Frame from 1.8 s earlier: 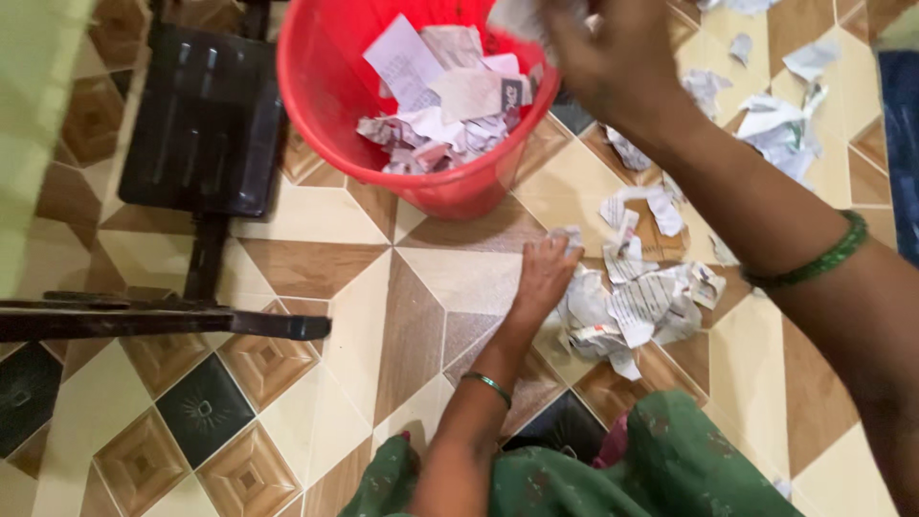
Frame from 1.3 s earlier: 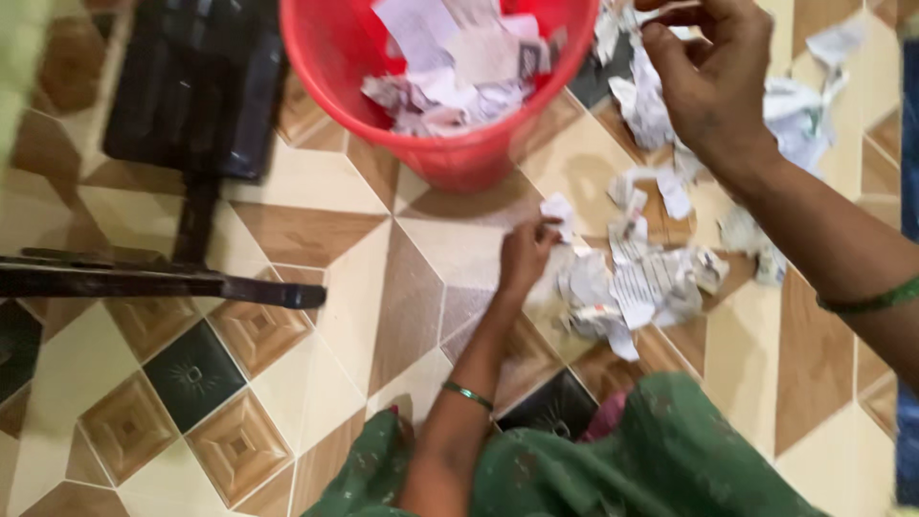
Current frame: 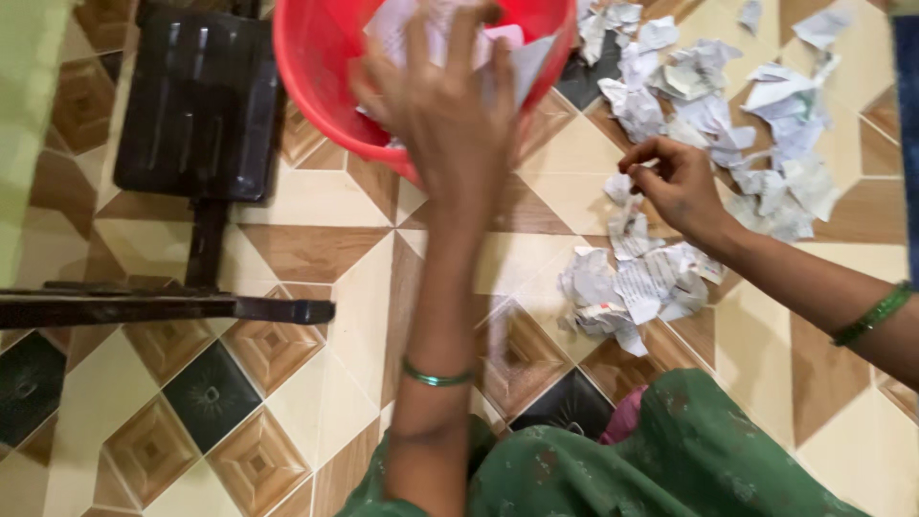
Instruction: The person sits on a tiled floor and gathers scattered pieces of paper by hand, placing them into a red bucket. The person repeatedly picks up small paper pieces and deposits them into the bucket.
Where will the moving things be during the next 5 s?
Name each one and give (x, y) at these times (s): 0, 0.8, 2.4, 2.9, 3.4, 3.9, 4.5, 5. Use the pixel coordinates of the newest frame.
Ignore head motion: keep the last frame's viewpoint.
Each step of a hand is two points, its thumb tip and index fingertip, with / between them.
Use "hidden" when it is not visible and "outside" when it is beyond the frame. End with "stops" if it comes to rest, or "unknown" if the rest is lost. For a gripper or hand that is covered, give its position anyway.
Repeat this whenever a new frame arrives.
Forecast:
small printed paper scrap: (619, 188) (620, 182) (705, 92) hidden hidden hidden hidden hidden
square printed paper piece: (629, 234) (621, 235) (603, 181) (418, 117) stops
brown cardboard piece: (665, 220) (665, 220) (665, 220) (665, 220) (665, 220) (653, 213) (642, 226) (642, 222)
narrow white paper scrap: (681, 206) (681, 206) (681, 206) (681, 206) (681, 206) (674, 187) (683, 174) (732, 74)
left hand: (502, 45)/(487, 23) (600, 241)/(599, 223) (577, 228)/(578, 178) (495, 210)/(490, 194) (628, 255)/(638, 243) (641, 223)/(639, 179) (625, 207)/(626, 189) (626, 244)/(634, 225)
right hand: (632, 164)/(624, 161) (643, 204)/(617, 194) (706, 97)/(684, 96) unknown

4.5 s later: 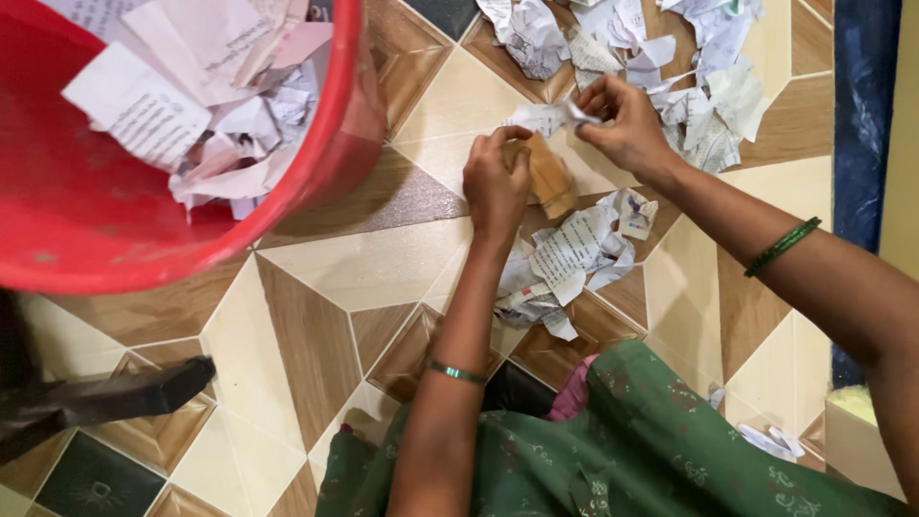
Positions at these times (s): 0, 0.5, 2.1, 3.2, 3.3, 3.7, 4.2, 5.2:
brown cardboard piece: (546, 172) (531, 197) (242, 101) stops
narrow white paper scrap: (579, 113) (536, 134) hidden hidden hidden hidden hidden hidden
torn white paper scrap: (533, 118) (533, 118) (533, 118) (503, 155) (498, 165) (413, 274) hidden hidden
crumpled off-white paper scrap: (593, 55) (593, 55) (593, 55) (556, 104) (563, 93) hidden hidden hidden
large paper piece with printed text: (570, 251) (570, 251) (570, 251) (570, 251) (570, 251) (570, 251) (570, 251) (520, 163)
crumpled grey-white paper: (502, 279) (502, 279) (502, 279) (502, 279) (502, 279) (502, 279) (502, 279) (459, 222)
newspaper scrap with red mark: (526, 304) (526, 304) (526, 304) (526, 304) (526, 304) (526, 304) (526, 304) (470, 201)
left hand: (525, 151)/(522, 129) (520, 217)/(524, 195) (325, 226)/(302, 233) (508, 160)/(501, 157) (504, 170)/(499, 164) (412, 259)/(416, 255) (204, 166)/(135, 140) (447, 223)/(449, 210)
right hand: (578, 129)/(581, 110) (574, 12)/(594, 9) unknown

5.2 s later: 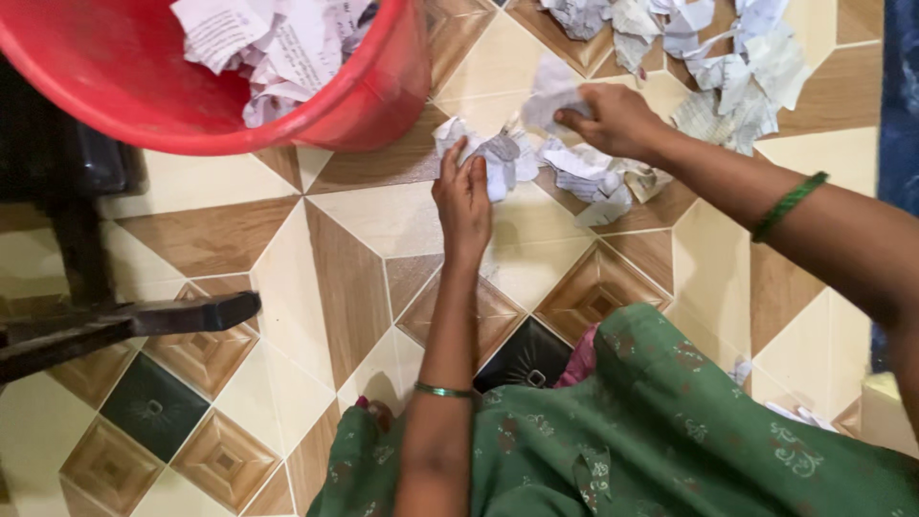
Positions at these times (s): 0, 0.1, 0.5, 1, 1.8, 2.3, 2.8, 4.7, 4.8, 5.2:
large paper piece with printed text: (554, 98) (561, 90) (557, 22) outside outside outside hidden hidden hidden hidden
crumpled grey-white paper: (492, 162) (481, 156) (482, 137) (494, 142) (389, 184) hidden hidden hidden hidden hidden
bluish-white paper scrap: hidden hidden hidden hidden (491, 52) outside hidden hidden hidden hidden
newspaper scrap with red mark: (503, 138) (495, 121) hidden hidden (448, 197) (448, 197) (469, 168) (193, 113) stops
crumpled white paper piece: (523, 155) (523, 155) (523, 155) (523, 155) (523, 155) (523, 155) (523, 155) (523, 155) (523, 155) (451, 163)
left hand: (480, 158)/(482, 148) (465, 152)/(473, 149) (483, 145)/(475, 126) (490, 144)/(481, 131) (357, 155)/(376, 164) (283, 99)/(132, 73) (484, 198)/(456, 165) (452, 194)/(425, 170) (453, 183)/(423, 154) (469, 171)/(433, 147)
right hand: (556, 118)/(567, 116) (561, 113)/(577, 117) (569, 60)/(570, 58) outside (487, 10)/(470, 0) outside (492, 13)/(492, 13) unknown

